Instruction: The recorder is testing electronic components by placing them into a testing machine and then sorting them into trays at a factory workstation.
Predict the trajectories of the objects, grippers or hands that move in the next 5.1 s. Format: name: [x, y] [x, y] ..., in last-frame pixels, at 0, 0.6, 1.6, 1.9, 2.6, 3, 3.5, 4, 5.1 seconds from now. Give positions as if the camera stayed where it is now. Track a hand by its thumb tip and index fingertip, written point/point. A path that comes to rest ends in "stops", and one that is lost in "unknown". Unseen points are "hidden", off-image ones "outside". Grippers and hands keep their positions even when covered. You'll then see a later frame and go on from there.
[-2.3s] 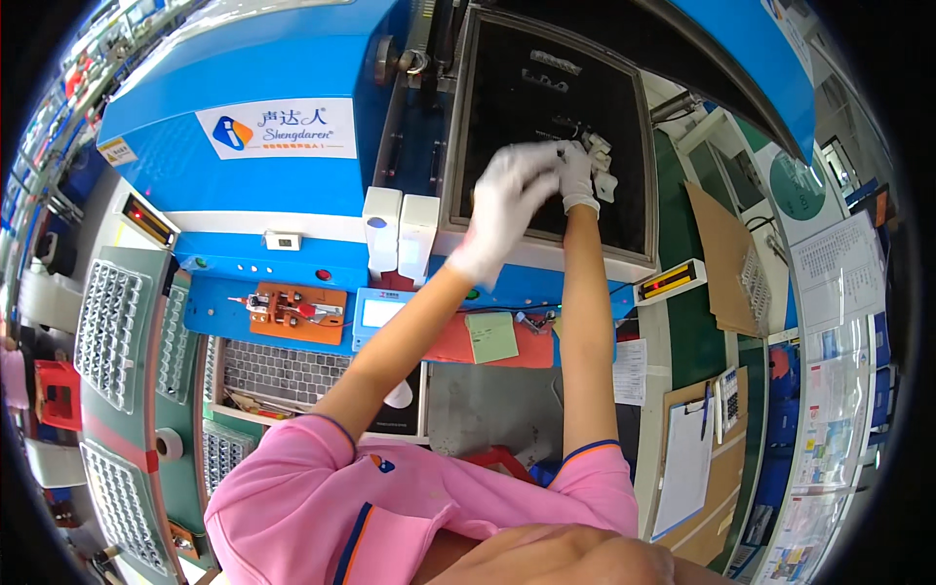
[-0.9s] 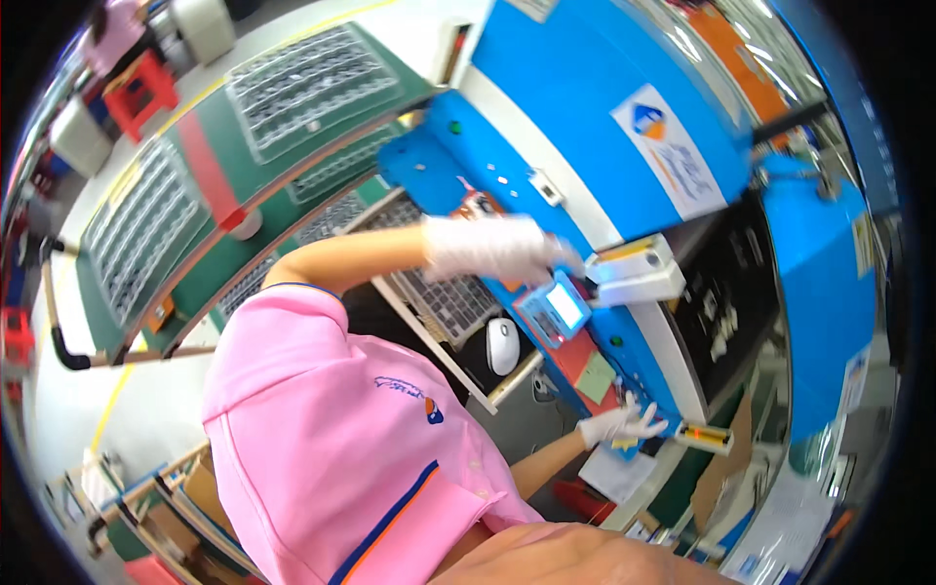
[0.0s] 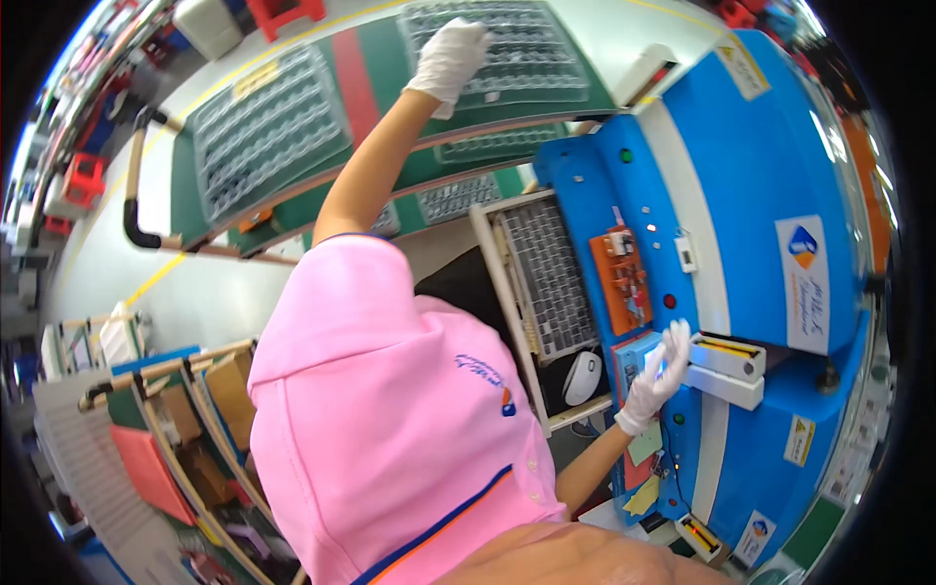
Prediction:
small black electronic component: [622, 243] [622, 243] [625, 237] [651, 262] [653, 334] [651, 329] [636, 286] [762, 223] [755, 201]
small black electronic component: hidden [243, 172] [244, 139] [521, 156] [625, 246] stops
small black electronic component: hidden hidden hidden hidden hidden hidden hidden [754, 210] [656, 203]
red-handled toggle clamp lever: [635, 304] [635, 304] hidden hidden [649, 323] [648, 321] [640, 292] [642, 309] [642, 309]
left hand: [485, 37]/[476, 39] [234, 169]/[229, 173] [249, 149]/[247, 140] [515, 172]/[521, 159] [620, 245]/[635, 241] [620, 239]/[634, 239] [619, 239]/[638, 234] [753, 204]/[762, 207] [656, 213]/[664, 207]
right hand: [662, 347]/[688, 329] [651, 298]/[652, 281] [625, 235]/[625, 224] [654, 268]/[656, 251] [648, 345]/[659, 334] [645, 338]/[657, 329] [633, 289]/[647, 275] [762, 216]/[772, 215] [726, 256]/[757, 238]

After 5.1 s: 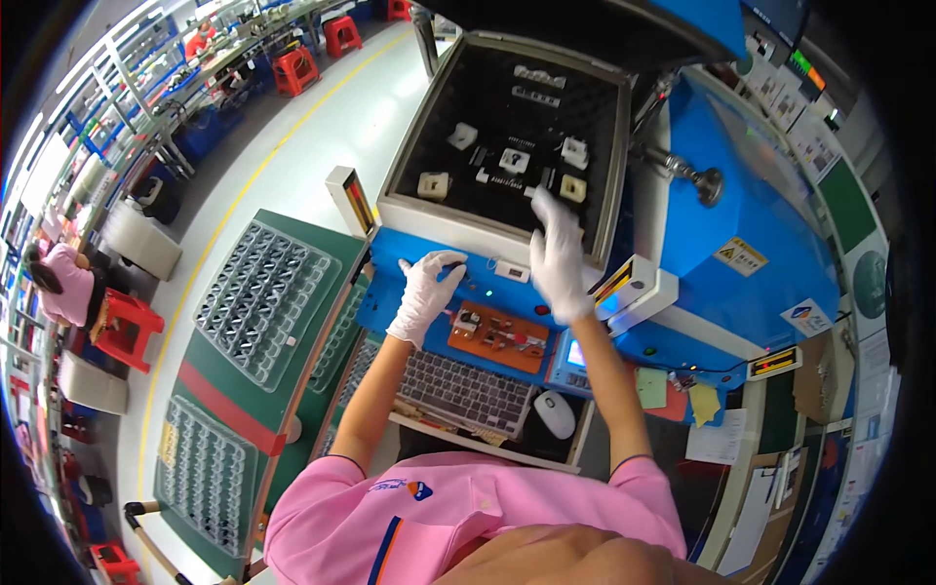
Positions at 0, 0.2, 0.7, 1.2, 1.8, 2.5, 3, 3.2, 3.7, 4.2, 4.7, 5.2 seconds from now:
small black electronic component: [468, 320] [468, 320] [468, 320] [468, 320] [468, 320] [468, 320] [469, 320] [456, 320] [546, 336] [521, 331] [669, 318] [719, 245]
small black electronic component: [456, 266] [460, 272] [402, 260] [252, 310] hidden hidden hidden hidden hidden hidden hidden hidden
small black electronic component: hidden hidden hidden hidden hidden [202, 510] [292, 370] [416, 323] [472, 317] [468, 317] stops
left hand: [464, 272]/[465, 261] [469, 272]/[469, 265] [406, 265]/[402, 246] [254, 308]/[248, 312] [212, 344]/[211, 349] [223, 514]/[212, 511] [307, 381]/[299, 366] [424, 331]/[421, 314] [470, 322]/[475, 308] [465, 319]/[472, 310] [536, 353]/[562, 342] [712, 243]/[714, 220]
right hand: [537, 233]/[539, 193] [540, 310]/[545, 297] [533, 314]/[537, 295] [517, 330]/[519, 326] [527, 323]/[540, 294] [540, 329]/[526, 316] [472, 322]/[462, 309] [465, 324]/[460, 319] [541, 342]/[544, 320] [515, 338]/[517, 315] [665, 326]/[676, 311] [719, 240]/[724, 233]

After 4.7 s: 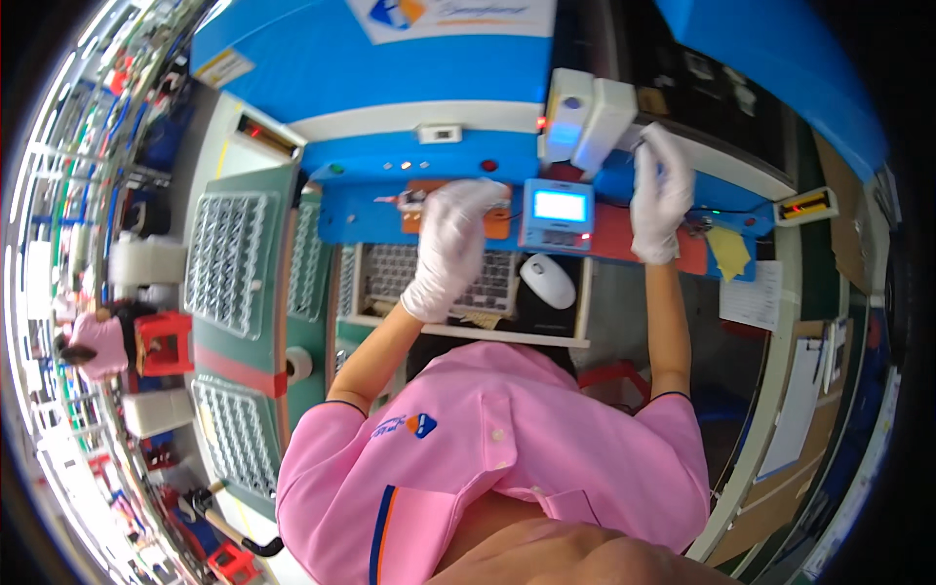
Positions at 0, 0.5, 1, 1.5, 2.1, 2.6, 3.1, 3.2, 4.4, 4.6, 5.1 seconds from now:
small black electronic component: hidden hidden [698, 53] hidden hidden [362, 213] [233, 309] [234, 307] hidden hidden hidden
small black electronic component: [643, 140] [703, 61] [702, 58] [690, 64] [690, 64] hidden hidden hidden hidden hidden hidden
red-handled toggle clamp lever: [481, 206] [484, 208] [484, 208] [484, 208] [484, 208] [484, 208] [475, 200] [477, 199] [482, 204] [459, 204] [461, 205]
left hand: [479, 214]/[499, 193] [690, 56]/[684, 30] [700, 55]/[703, 47] [656, 227]/[666, 212] [607, 216]/[619, 200] [355, 218]/[357, 200] [239, 310]/[237, 314] [240, 308]/[238, 313] [245, 478]/[244, 480] [232, 507]/[229, 508] [223, 476]/[224, 474]
right hand: [640, 150]/[647, 129] [701, 55]/[704, 46] [696, 59]/[699, 51] [714, 65]/[712, 45] [732, 215]/[763, 213] [635, 213]/[643, 184] [499, 211]/[490, 196] [500, 206]/[491, 192] [504, 186]/[488, 178] [463, 198]/[449, 191] [427, 209]/[408, 203]

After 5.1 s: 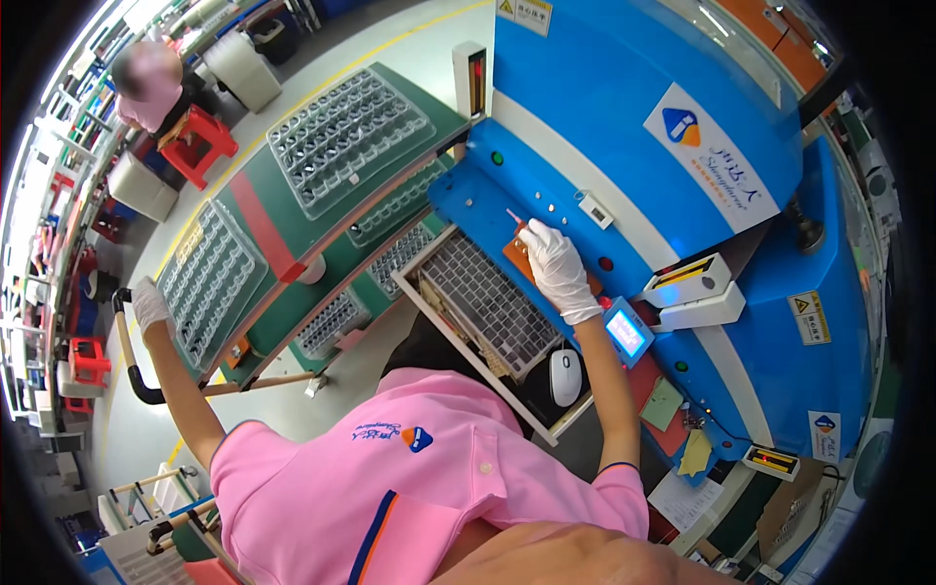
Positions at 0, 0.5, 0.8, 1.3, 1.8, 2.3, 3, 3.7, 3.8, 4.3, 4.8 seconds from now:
small black electronic component: hidden hidden hidden [645, 113] [645, 113] [654, 127] [547, 153] [520, 178] [506, 171] [390, 102] [410, 98]
small black electronic component: [526, 233] [576, 246] [603, 295] [589, 281] [624, 176] [668, 131] [640, 113] [640, 113] [640, 113] hidden hidden
red-handled toggle clamp lever: [566, 270] [569, 273] [587, 293] [579, 287] [578, 284] [578, 284] [578, 284] [578, 284] [578, 284] [578, 284] [577, 272]
left hand: [151, 299]/[153, 298] [533, 234]/[532, 219] [547, 242]/[544, 233] [537, 238]/[544, 227] [571, 169]/[592, 153] [646, 134]/[653, 131] [537, 152]/[543, 148] [522, 172]/[520, 173] [513, 160]/[511, 167] [400, 96]/[385, 110] [426, 97]/[406, 101]
right hand: [530, 248]/[522, 230] [576, 256]/[575, 240] [602, 301]/[606, 288] [585, 290]/[592, 275] [617, 189]/[620, 175] [660, 130]/[667, 124] [651, 125]/[659, 108] [608, 258]/[614, 246] [613, 266]/[619, 248] [596, 280]/[602, 254] [591, 289]/[593, 267]

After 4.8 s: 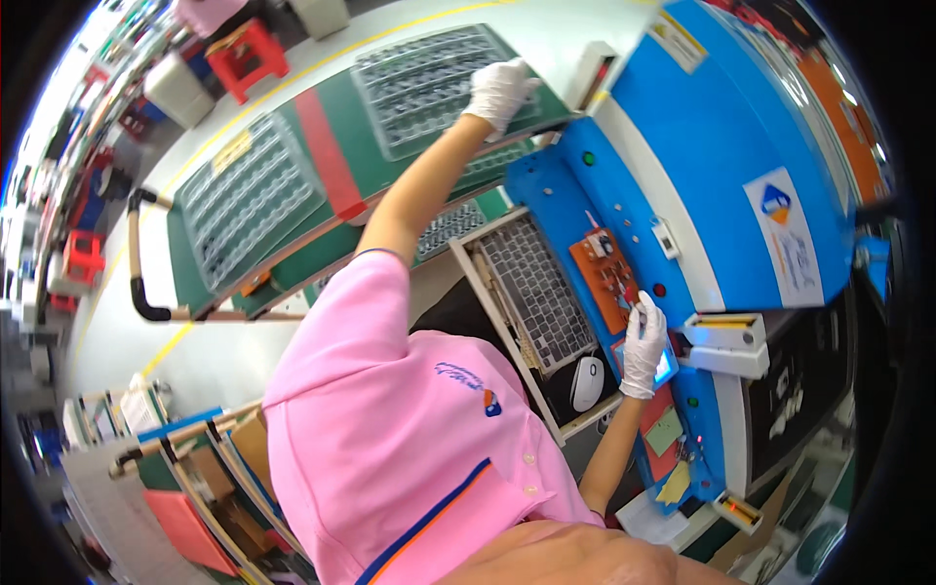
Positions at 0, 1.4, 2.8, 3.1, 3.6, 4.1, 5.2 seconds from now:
small black electronic component: hidden hidden hidden [775, 378] [763, 414] hidden hidden
small black electronic component: [601, 244] [610, 246] hidden [786, 400] [777, 385] [782, 391] [782, 391]
small black electronic component: hidden [448, 159] [606, 246] stops
left hand: [543, 81]/[520, 76] [442, 164]/[448, 146] [784, 432]/[806, 415] [772, 390]/[782, 382] [769, 429]/[783, 420] [644, 388]/[656, 391] [656, 396]/[674, 396]
right hand: [635, 314]/[644, 294] [612, 252]/[615, 237] [790, 413]/[797, 417] [786, 397]/[793, 397] [773, 381]/[783, 374] [703, 481]/[713, 498] [706, 489]/[702, 501]

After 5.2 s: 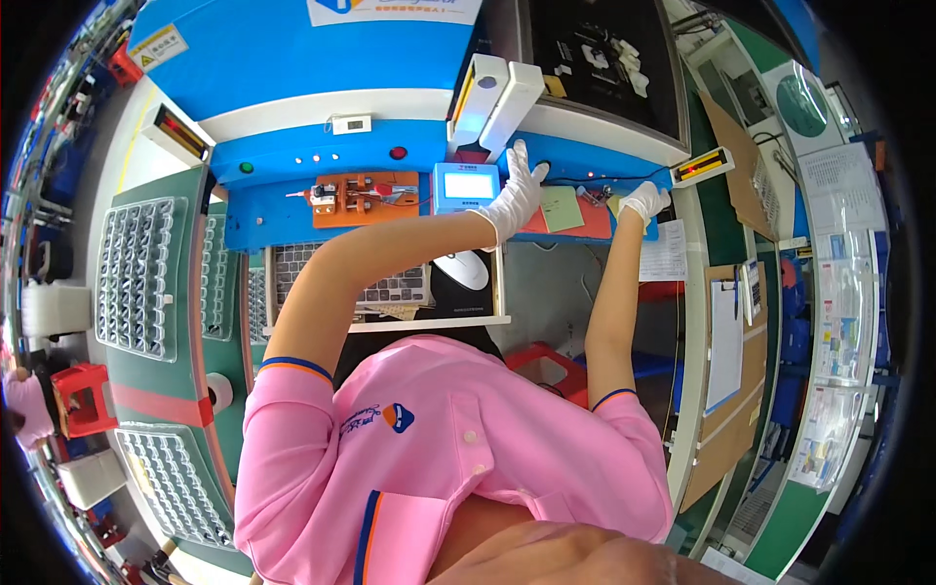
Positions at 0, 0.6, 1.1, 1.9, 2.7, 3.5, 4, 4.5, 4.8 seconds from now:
small black electronic component: hidden [472, 282] [359, 264] [324, 194] [333, 200] [325, 196] stops
small black electronic component: hidden hidden hidden hidden hidden [349, 28] [281, 117] [302, 171] [307, 160]
small black electronic component: [323, 195] [323, 195] [323, 195] [394, 166] [400, 170] [373, 11] [333, 20] [325, 19] [325, 19]
left hand: [518, 193]/[529, 172] [474, 300]/[478, 283] [362, 271]/[367, 257] [328, 194]/[322, 180] [338, 205]/[329, 181] [346, 38]/[349, 29] [284, 119]/[271, 113] [308, 174]/[303, 170] [313, 162]/[302, 162]
right hand: [653, 177]/[664, 184] [463, 184]/[451, 171] [409, 182]/[398, 172] [395, 167]/[380, 150] [401, 176]/[392, 156] [367, 10]/[370, 1] [329, 25]/[330, 19] [370, 92]/[352, 68] [357, 28]/[343, 1]

